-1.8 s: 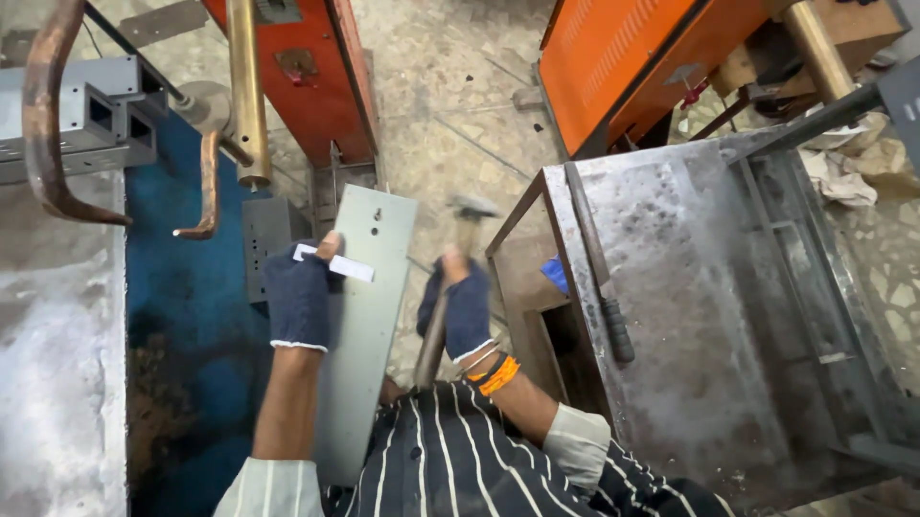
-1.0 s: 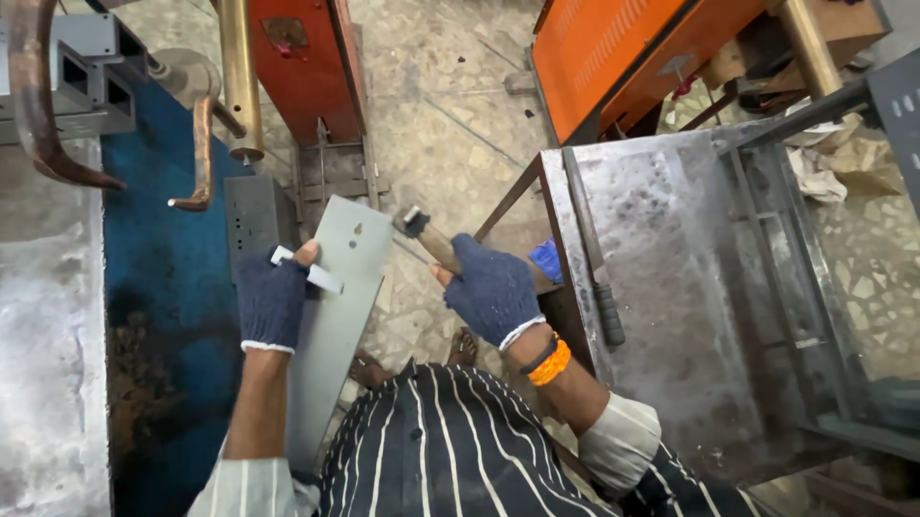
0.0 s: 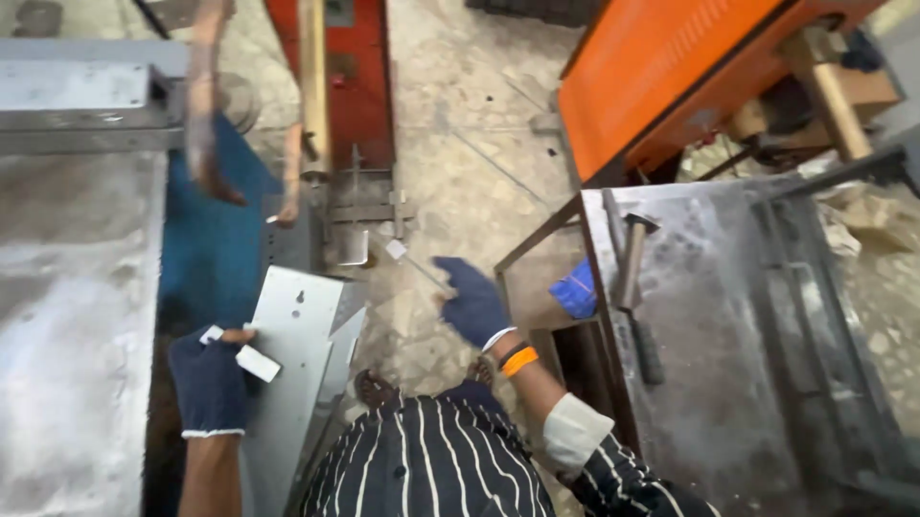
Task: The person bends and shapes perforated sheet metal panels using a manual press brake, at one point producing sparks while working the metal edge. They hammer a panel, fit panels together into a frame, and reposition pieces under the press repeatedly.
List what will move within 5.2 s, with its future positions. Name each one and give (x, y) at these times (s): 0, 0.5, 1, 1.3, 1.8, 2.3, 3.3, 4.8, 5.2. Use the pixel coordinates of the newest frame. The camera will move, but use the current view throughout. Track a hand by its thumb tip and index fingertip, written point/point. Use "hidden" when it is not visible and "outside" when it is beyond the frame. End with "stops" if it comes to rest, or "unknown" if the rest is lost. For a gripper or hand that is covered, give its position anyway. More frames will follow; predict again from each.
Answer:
grey sheet metal frame: (287, 395) (203, 359) (91, 309) (92, 292) (77, 279) (90, 331) (283, 418) (567, 463) (763, 465)
small notched metal strip: (247, 356) (181, 293) (182, 224) (180, 223) (172, 221) (178, 253) (358, 344) hidden (450, 269)
left hand: (245, 337)/(251, 343) (183, 265)/(188, 288) (171, 198)/(185, 197) (174, 193)/(185, 196) (171, 197)/(177, 198) (164, 224)/(179, 226) (362, 329)/(362, 327) (414, 251)/(436, 256) (467, 238)/(483, 253)
right hand: (443, 298)/(439, 259) (287, 316)/(307, 236) (261, 290)/(286, 213) (259, 295)/(272, 219) (264, 293)/(270, 223) (288, 311)/(280, 236) (438, 372)/(436, 341) (540, 448)/(564, 441) (686, 425)/(729, 412)

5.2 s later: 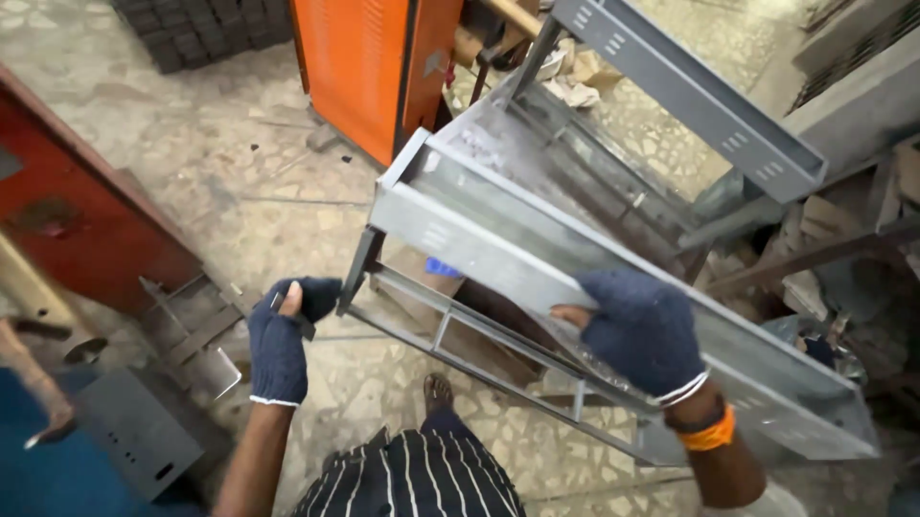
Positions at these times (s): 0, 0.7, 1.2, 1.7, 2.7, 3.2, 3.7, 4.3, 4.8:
hammer: (453, 204) (453, 204) (453, 204) (453, 204) (458, 184) (477, 199) stops
grey sheet metal frame: (589, 323) (698, 109) (693, 91) (691, 97) (529, 194) stops
left hand: (294, 284)/(321, 285) (395, 250)/(410, 281) (379, 273)/(395, 305) (386, 284)/(393, 316) (343, 308)/(357, 324) (252, 404)/(257, 391) outside outside outside
right hand: (553, 313)/(575, 280) (593, 115)/(623, 110) (591, 100)/(612, 87) (593, 111)/(609, 78) (476, 214)/(476, 198) (392, 298)/(379, 267) (206, 496)/(180, 465) outside/(155, 486) (228, 481)/(215, 458)

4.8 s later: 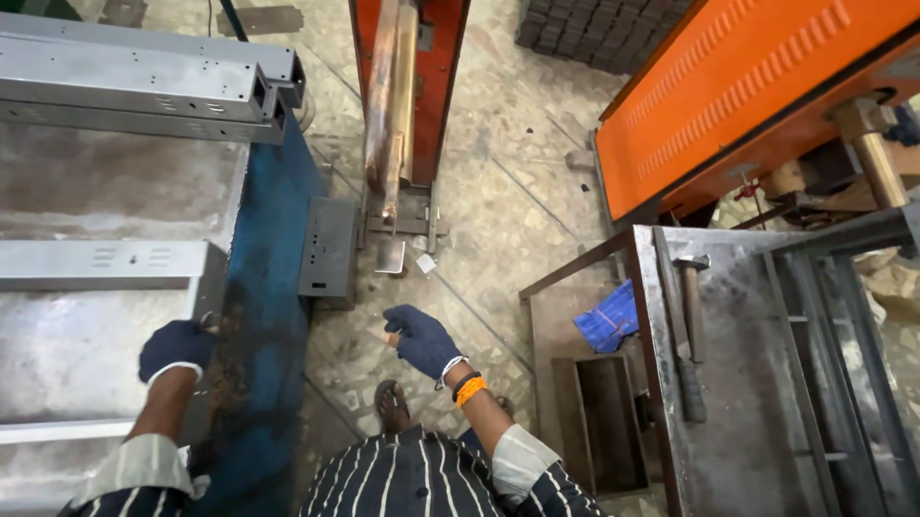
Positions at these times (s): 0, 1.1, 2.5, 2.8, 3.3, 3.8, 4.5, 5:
grey sheet metal frame: (93, 345) (420, 381) (530, 366) (466, 329) (402, 294) (407, 275) (424, 270) (426, 273)
small notched metal strip: hidden (557, 332) (452, 389) (423, 349) (407, 347) (328, 213) (345, 199) (350, 199)
left hand: (216, 329)/(200, 333) (568, 342)/(559, 344) (469, 362)/(472, 398) (439, 323)/(442, 354) (432, 328)/(432, 352) (331, 236)/(341, 219) (365, 200)/(372, 180) (389, 214)/(378, 180)
right hand: (386, 338)/(386, 317) (534, 320)/(510, 315) (482, 320)/(460, 292) (454, 279)/(442, 261) (390, 285)/(419, 190) (402, 280)/(426, 183) (405, 281)/(418, 182) (408, 276)/(419, 178)

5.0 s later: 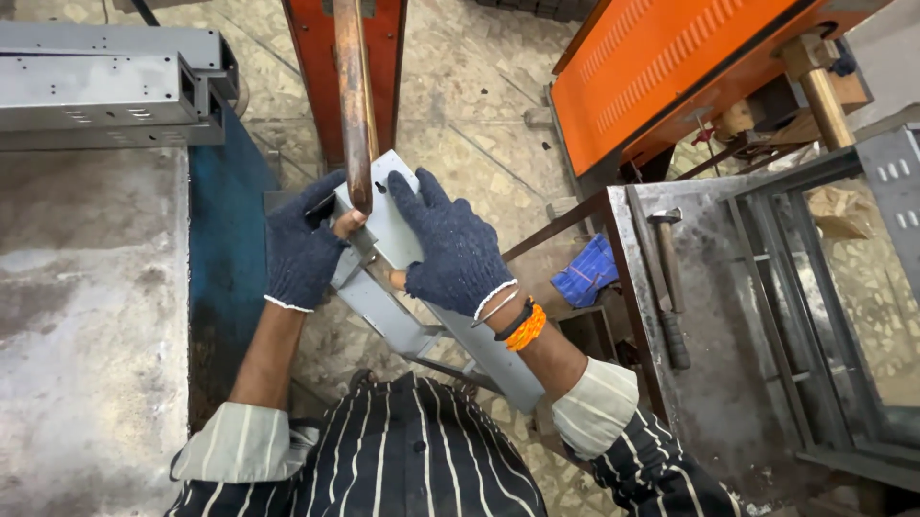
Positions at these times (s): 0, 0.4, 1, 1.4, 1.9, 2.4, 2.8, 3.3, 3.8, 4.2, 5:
grey sheet metal frame: (431, 287) (428, 293) (424, 290) (421, 282) (425, 292) (430, 304) (432, 315) (433, 318) (438, 318) stops
small notched metal strip: (319, 205) (323, 201) (317, 201) (318, 198) (324, 206) (329, 212) (339, 208) stops
left hand: (364, 216)/(346, 180) (359, 209)/(324, 154) (335, 197)/(347, 169) (342, 196)/(350, 171) (342, 199)/(350, 180) (348, 203)/(354, 184) (357, 203)/(365, 186) (361, 206)/(373, 186) (353, 205)/(357, 176) (362, 204)/(374, 188) (400, 250)/(350, 193)
right hand: (398, 281)/(395, 176) (396, 283)/(393, 179) (396, 280)/(389, 173) (386, 277)/(389, 171) (389, 285)/(391, 187) (397, 294)/(396, 193) (395, 299)/(407, 200) stops

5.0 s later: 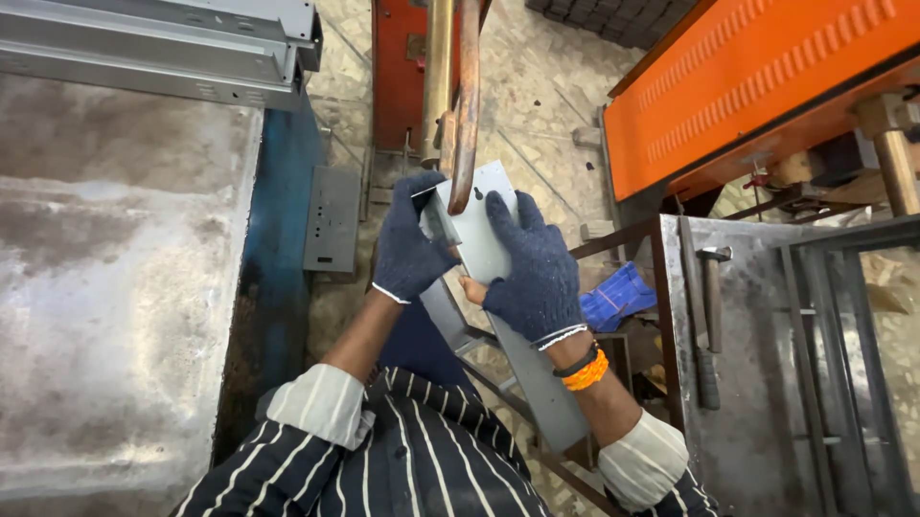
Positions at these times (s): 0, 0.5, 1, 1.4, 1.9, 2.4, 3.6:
grey sheet metal frame: (503, 309) (505, 313) (494, 296) (497, 294) (532, 266) (541, 247) (530, 273)
small notched metal strip: (424, 191) (424, 201) (407, 186) (416, 189) (428, 215) (427, 220) (430, 210)
left hand: (471, 242)/(436, 180) (465, 245)/(432, 187) (455, 225)/(420, 173) (470, 236)/(425, 175) (482, 243)/(434, 193) (482, 244)/(423, 196) (480, 246)/(440, 191)
right hand: (466, 286)/(493, 197) (467, 287)/(490, 200) (446, 269)/(478, 182) (463, 273)/(488, 187) (508, 270)/(489, 187) (508, 269)/(484, 187) (502, 277)/(494, 191)

